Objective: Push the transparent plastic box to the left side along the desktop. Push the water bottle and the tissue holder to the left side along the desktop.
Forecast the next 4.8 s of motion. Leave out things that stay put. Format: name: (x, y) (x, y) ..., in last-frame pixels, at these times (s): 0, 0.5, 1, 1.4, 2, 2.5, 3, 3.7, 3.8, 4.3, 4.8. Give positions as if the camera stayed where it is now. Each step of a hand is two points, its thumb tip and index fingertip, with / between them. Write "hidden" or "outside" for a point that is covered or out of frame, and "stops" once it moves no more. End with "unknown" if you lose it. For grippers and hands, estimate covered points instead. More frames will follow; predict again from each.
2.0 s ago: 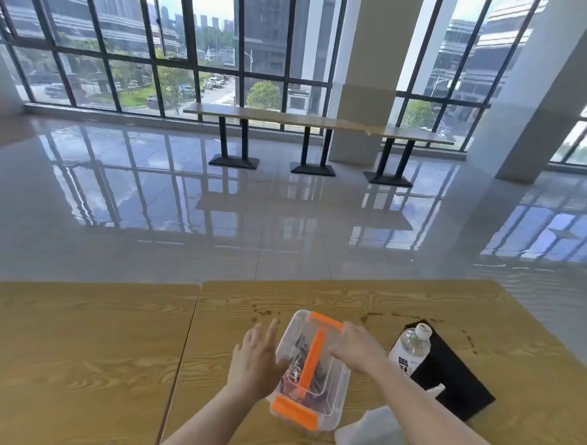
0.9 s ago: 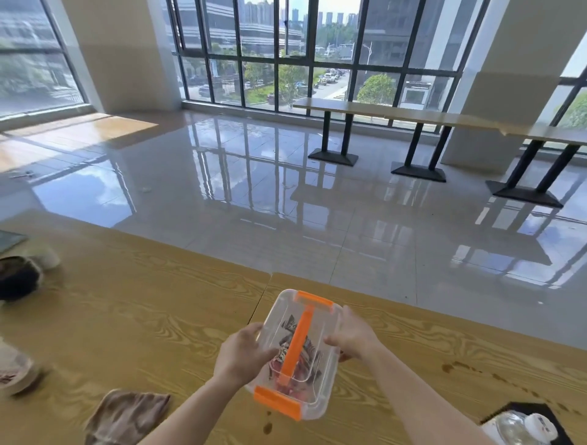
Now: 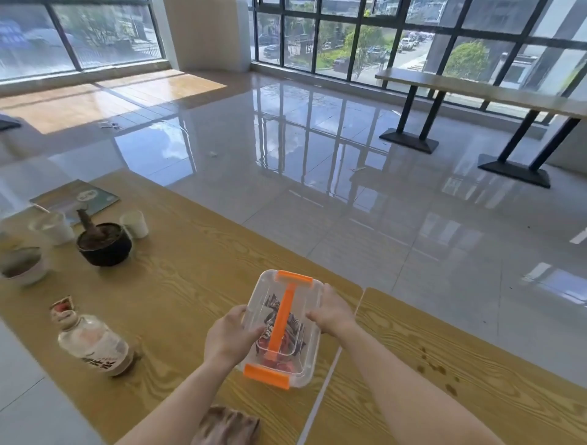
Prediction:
clear plastic box with orange handle: (282, 328) (247, 314) (236, 311) stops
white plastic tissue holder: outside outside outside outside outside outside outside outside outside outside (454, 433)
left hand: (265, 322)/(250, 304) (226, 309)/(213, 294) (212, 303)/(197, 287) (259, 305)/(248, 273) (381, 357)/(378, 311) outside outside outside outside outside (425, 385)/(437, 393)
right hand: (308, 311)/(317, 283) (268, 294)/(274, 269) (255, 291)/(259, 271) (299, 311)/(315, 285) (436, 383)/(461, 356) outside outside outside outside outside outside

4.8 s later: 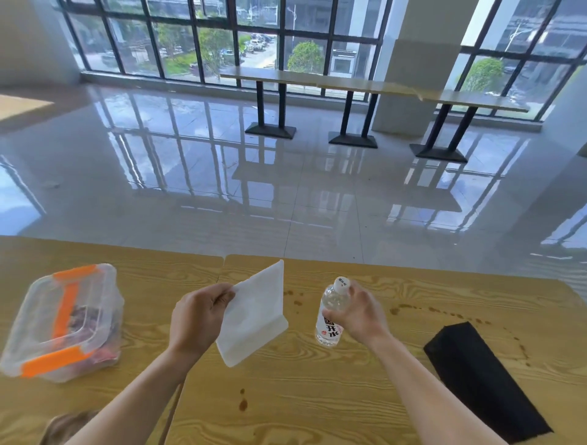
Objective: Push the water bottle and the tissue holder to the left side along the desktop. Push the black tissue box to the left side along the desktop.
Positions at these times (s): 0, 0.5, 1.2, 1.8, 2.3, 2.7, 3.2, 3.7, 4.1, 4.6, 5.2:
clear water bottle with white cap: (332, 312) (239, 281) (175, 261) stops
white plastic tissue holder: (253, 314) (170, 261) (141, 241) stops
left hand: (229, 292)/(238, 293) (141, 243)/(149, 247) (110, 223)/(117, 228) (112, 226)/(113, 236) (120, 228)/(110, 215) (130, 241)/(125, 221) (166, 276)/(164, 253) (250, 299)/(246, 272) (336, 329)/(334, 299) (441, 358)/(444, 328) (454, 356)/(492, 340)
right hand: (322, 312)/(338, 295) (227, 281)/(236, 263) (164, 258)/(174, 242) (156, 259)/(163, 242) (157, 265)/(177, 233) (173, 262)/(192, 233) (225, 276)/(238, 247) (297, 305)/(309, 277) (392, 342)/(405, 316) (482, 385)/(519, 359) (481, 399)/(521, 370)

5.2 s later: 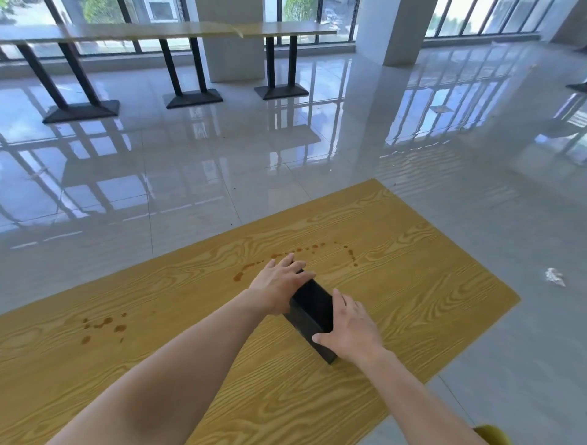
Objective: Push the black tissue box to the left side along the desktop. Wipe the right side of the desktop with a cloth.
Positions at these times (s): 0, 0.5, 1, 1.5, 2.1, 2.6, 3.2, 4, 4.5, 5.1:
black tissue box: (312, 312) (300, 309) (205, 321) outside outside outside outside outside stops
left hand: (286, 302)/(312, 269) (280, 301)/(297, 276) (172, 329)/(184, 293) outside outside outside outside outside outside outside
right hand: (311, 331)/(337, 284) (307, 328)/(318, 287) (212, 343)/(213, 287) outside outside outside outside outside outside outside

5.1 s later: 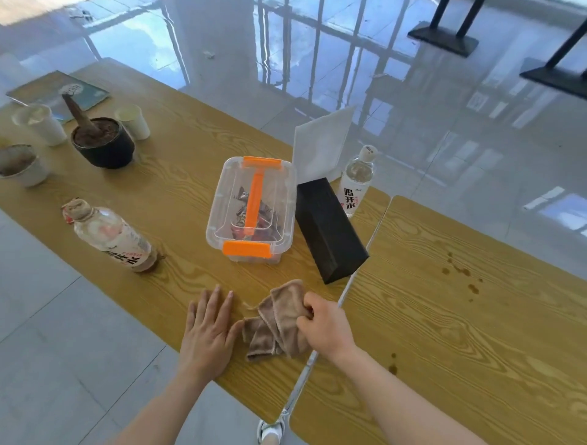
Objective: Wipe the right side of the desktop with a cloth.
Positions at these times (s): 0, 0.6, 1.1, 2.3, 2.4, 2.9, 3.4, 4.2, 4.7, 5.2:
brown cloth: (278, 321) (384, 395) (376, 389) outside outside outside outside outside outside outside
left hand: (240, 317)/(228, 290) (375, 377)/(365, 340) (377, 381)/(371, 343) outside/(503, 429) outside/(526, 431) outside outside stops
right hand: (303, 317)/(311, 319) outside outside/(447, 409) outside outside outside outside outside outside outside

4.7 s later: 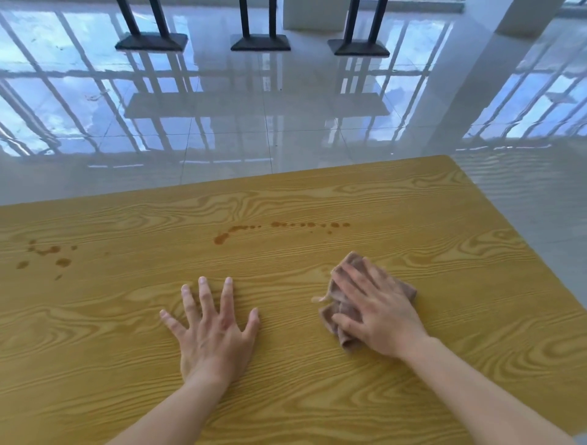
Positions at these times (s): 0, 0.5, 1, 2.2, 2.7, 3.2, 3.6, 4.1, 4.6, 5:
brown cloth: (362, 299) (372, 295) (359, 283) (372, 248) (326, 265) (312, 235) (314, 218) (307, 211) (270, 216) (273, 233)
left hand: (254, 308)/(225, 277) (255, 308)/(226, 278) (254, 308)/(225, 278) (253, 309)/(225, 280) (253, 309)/(226, 279) (201, 308)/(185, 275) stops
right hand: (335, 313)/(338, 271) (347, 308)/(350, 268) (332, 295)/(336, 257) (340, 249)/(360, 224) (294, 271)/(309, 237) (284, 240)/(299, 212) (287, 219)/(304, 197) (279, 210)/(296, 190) (244, 218)/(253, 194) (250, 238)/(254, 210)

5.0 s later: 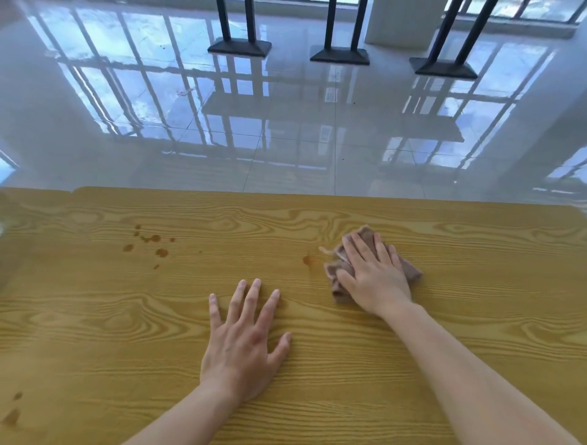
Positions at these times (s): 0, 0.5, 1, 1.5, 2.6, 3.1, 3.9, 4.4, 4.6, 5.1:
brown cloth: (367, 264) (358, 240) (353, 252) (279, 271) (131, 422) outside (168, 322) (158, 308) (196, 320) (204, 294)
left hand: (289, 333)/(274, 292) (290, 333)/(273, 293) (288, 331)/(267, 290) (207, 386)/(195, 333) outside outside (22, 421)/outside (78, 350)/(54, 313) (77, 349)/(53, 314) (73, 347)/(53, 314)
right hand: (341, 265)/(347, 234) (332, 238)/(344, 213) (320, 244)/(340, 222) (244, 279)/(259, 246) outside/(95, 407) outside (122, 346)/(140, 298) (117, 334)/(129, 287) (170, 351)/(163, 307) (180, 312)/(171, 276)

